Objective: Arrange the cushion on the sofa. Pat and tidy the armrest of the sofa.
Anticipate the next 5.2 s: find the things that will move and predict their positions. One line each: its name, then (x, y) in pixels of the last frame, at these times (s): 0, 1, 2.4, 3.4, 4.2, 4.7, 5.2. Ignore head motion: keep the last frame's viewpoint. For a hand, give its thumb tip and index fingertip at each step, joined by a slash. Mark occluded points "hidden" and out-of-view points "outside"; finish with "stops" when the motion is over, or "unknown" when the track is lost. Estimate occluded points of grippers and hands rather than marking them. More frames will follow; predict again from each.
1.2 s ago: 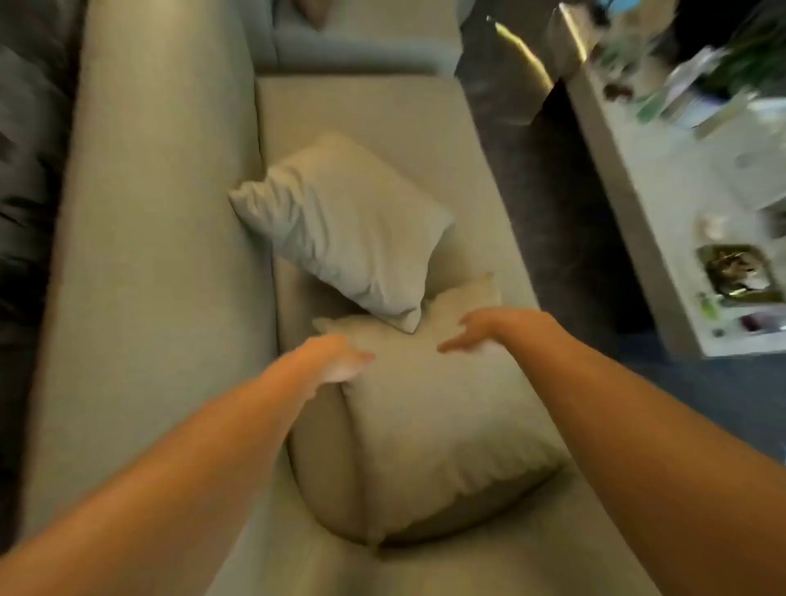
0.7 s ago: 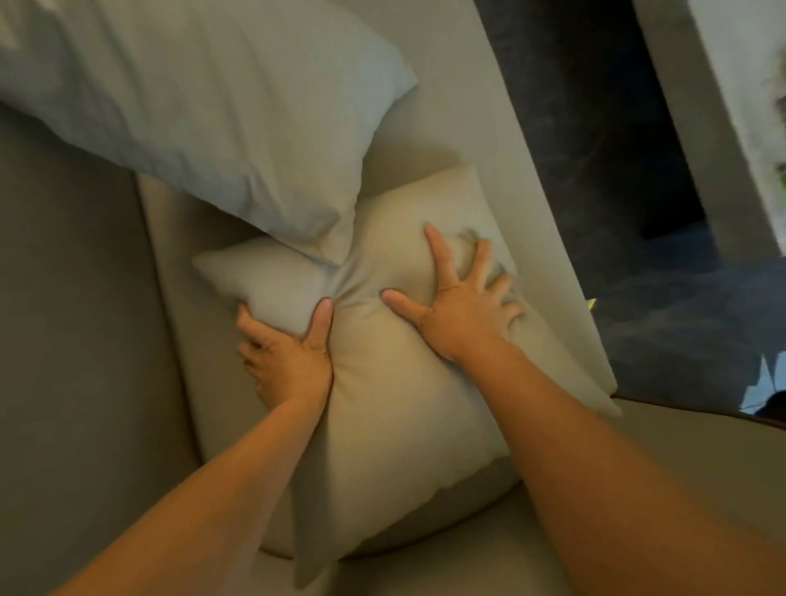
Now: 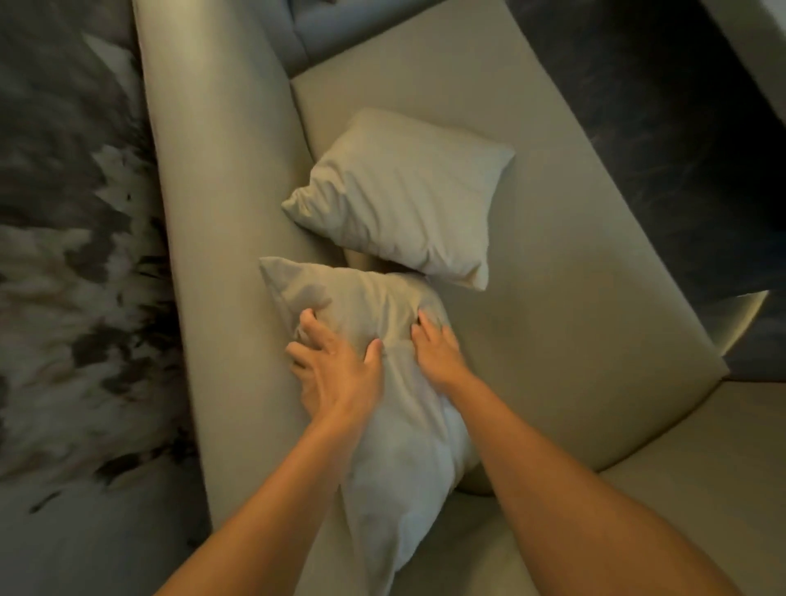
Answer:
light grey cushion: (387, 406) (334, 298) stops
light grey cushion: (403, 194) (393, 163) (302, 105) stops
left hand: (378, 338)/(306, 311) (345, 115)/(333, 118) outside outside (366, 526)/(327, 480) (428, 546)/(410, 485) (497, 480)/(466, 429)
right hand: (411, 328)/(417, 313) (438, 165)/(455, 162) outside outside outside/(498, 548) outside/(495, 544) (504, 526)/(495, 473)

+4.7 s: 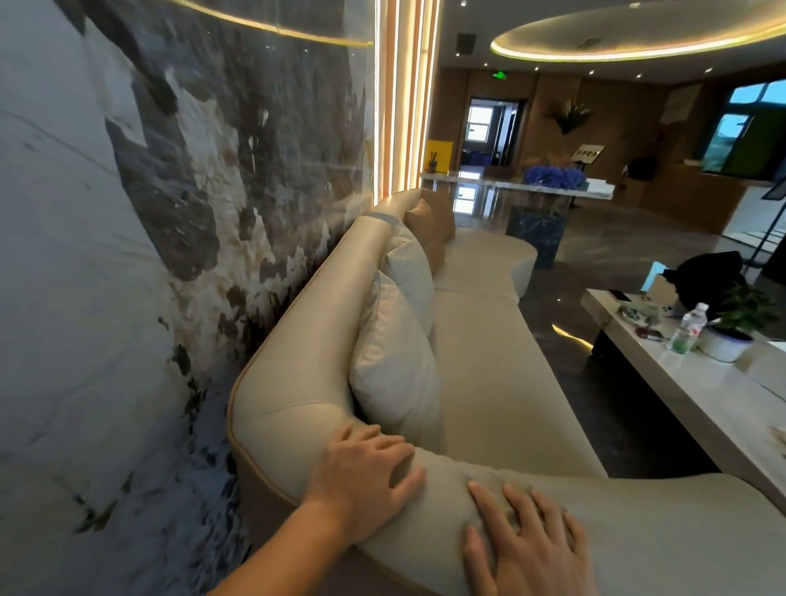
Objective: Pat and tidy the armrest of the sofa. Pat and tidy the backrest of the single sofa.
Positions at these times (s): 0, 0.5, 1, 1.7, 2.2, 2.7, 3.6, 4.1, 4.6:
left hand: (423, 464)/(410, 449) (483, 470)/(460, 456) (411, 493)/(392, 489) (418, 490)/(395, 482) outside/(316, 564) unknown
right hand: (462, 551)/(469, 523) (486, 481)/(483, 464) (409, 493)/(436, 481) (415, 493)/(432, 483) outside/(423, 589) unknown

